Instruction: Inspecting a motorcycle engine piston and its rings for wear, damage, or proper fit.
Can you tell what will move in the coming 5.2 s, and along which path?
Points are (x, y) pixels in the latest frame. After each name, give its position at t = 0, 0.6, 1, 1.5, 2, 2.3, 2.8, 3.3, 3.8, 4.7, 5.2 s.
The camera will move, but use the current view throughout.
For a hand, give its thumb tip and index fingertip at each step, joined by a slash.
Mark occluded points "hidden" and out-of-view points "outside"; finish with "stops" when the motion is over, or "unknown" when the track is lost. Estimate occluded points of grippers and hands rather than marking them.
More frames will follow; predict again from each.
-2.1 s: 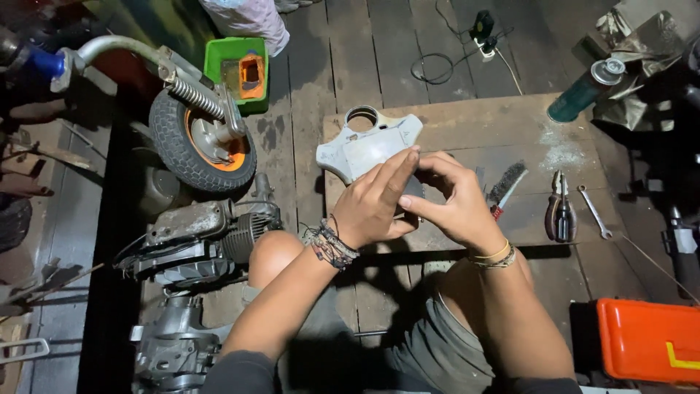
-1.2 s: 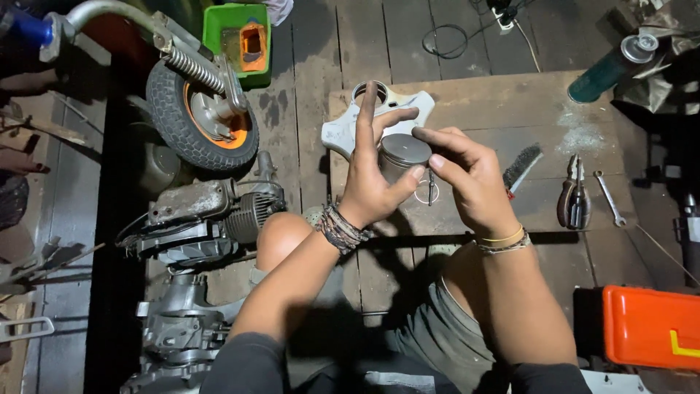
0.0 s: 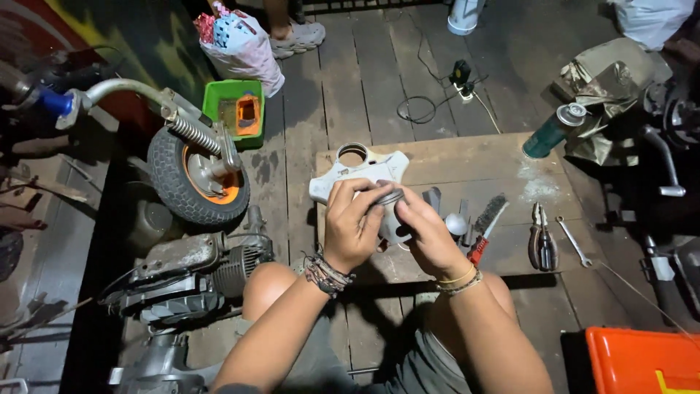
grey metal piston with rings: (394, 213) (395, 226) (395, 224) (402, 204) (406, 199) (406, 200) (405, 201) (400, 214) (396, 213) (394, 201) (396, 200)
left hand: (383, 203)/(393, 185) (383, 212)/(391, 201) (384, 215)/(391, 202) (418, 231)/(384, 171) (416, 226)/(388, 168) (417, 227)/(386, 168) (415, 228)/(387, 170) (385, 203)/(388, 191) (383, 201)/(386, 189) (392, 205)/(376, 172) (392, 207)/(378, 171)
right hand: (406, 200)/(389, 180) (403, 207)/(386, 193) (408, 207)/(386, 193) (426, 197)/(409, 167) (426, 204)/(433, 162) (425, 203)/(431, 163) (425, 201)/(426, 162) (419, 205)/(410, 182) (420, 203)/(416, 180) (405, 203)/(415, 168) (406, 205)/(419, 167)

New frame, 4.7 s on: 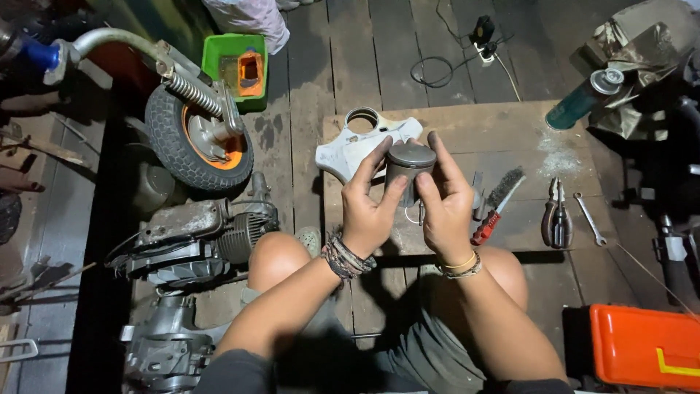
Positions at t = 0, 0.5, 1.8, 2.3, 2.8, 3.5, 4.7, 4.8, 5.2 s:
grey metal piston with rings: (408, 171) (410, 171) (415, 166) (416, 168) (411, 167) (414, 170) (424, 167) (423, 166) (417, 164)
left hand: (406, 175)/(389, 138) (406, 177)/(393, 137) (411, 170)/(392, 153) (415, 176)/(391, 157) (414, 171)/(396, 155) (417, 176)/(399, 159) (421, 180)/(411, 143) (419, 182)/(412, 147) (419, 182)/(403, 153)
right hand: (420, 174)/(433, 136) (421, 177)/(437, 135) (444, 161)/(439, 134) (446, 161)/(438, 134) (439, 160)/(430, 136) (444, 162)/(435, 136) (454, 157)/(442, 131) (447, 156)/(441, 128) (448, 154)/(440, 128)

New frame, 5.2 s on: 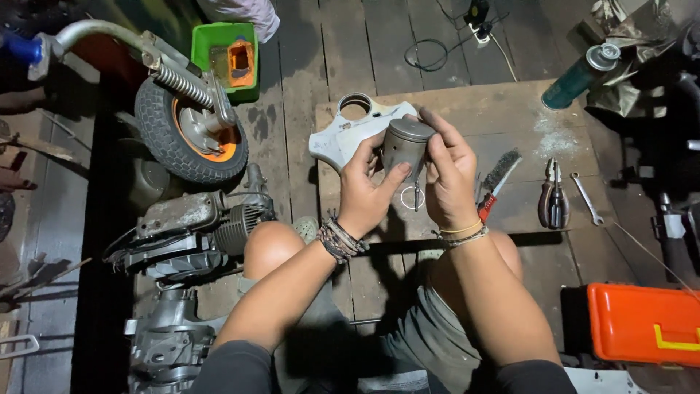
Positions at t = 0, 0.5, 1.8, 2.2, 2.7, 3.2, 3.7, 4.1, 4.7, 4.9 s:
grey metal piston with rings: (406, 148) (403, 150) (390, 154) (388, 154) (391, 153) (392, 153) (391, 154) (396, 157) (402, 175) (402, 179)
left hand: (409, 166)/(391, 137) (400, 163)/(387, 123) (396, 156)/(386, 125) (390, 155)/(384, 126) (391, 159)/(384, 121) (393, 156)/(387, 124) (387, 151)/(388, 122) (398, 164)/(389, 119) (407, 201)/(392, 122) (407, 201)/(397, 122)
right hand: (437, 136)/(429, 110) (436, 137)/(425, 112) (401, 162)/(404, 121) (402, 162)/(406, 118) (406, 161)/(409, 120) (411, 163)/(406, 121) (414, 165)/(406, 129) (421, 162)/(415, 125) (409, 200)/(408, 143) (410, 204)/(406, 149)

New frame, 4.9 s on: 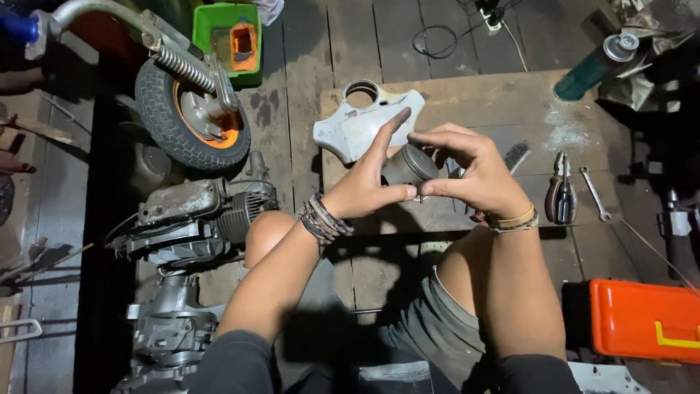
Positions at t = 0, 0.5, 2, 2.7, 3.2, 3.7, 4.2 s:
grey metal piston with rings: (409, 169) (394, 147) (388, 143) (385, 139) (386, 132) stops
left hand: (414, 191)/(405, 109) (403, 166)/(395, 110) (406, 160)/(389, 128) (400, 155)/(377, 110) (402, 156)/(370, 108) stops
right hand: (417, 194)/(414, 137) (415, 144)/(421, 145) (437, 127)/(433, 119) (392, 152)/(410, 145) (394, 143)/(413, 136) (400, 138)/(408, 132) (399, 140)/(411, 140)

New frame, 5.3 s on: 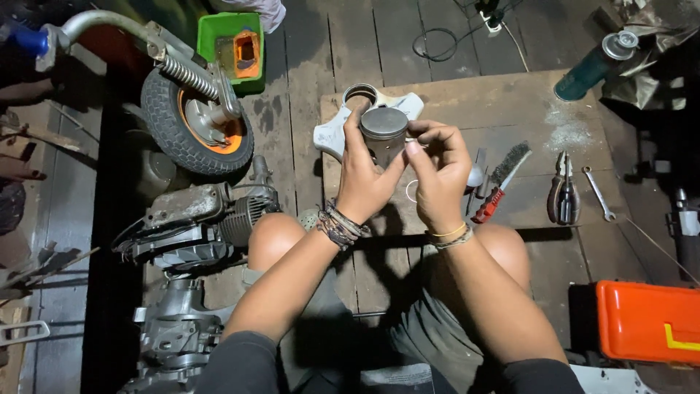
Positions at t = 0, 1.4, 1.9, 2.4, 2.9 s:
grey metal piston with rings: (384, 135) (391, 141) (389, 142) (387, 143) (380, 151)
left hand: (409, 153)/(366, 105) (399, 154)/(385, 105) (397, 155)/(386, 110) (385, 146)/(383, 107) (369, 138)/(382, 116)
right hand: (407, 141)/(420, 144) (416, 152)/(413, 119) (413, 155)/(407, 117) (415, 151)/(411, 118) (402, 147)/(403, 123)

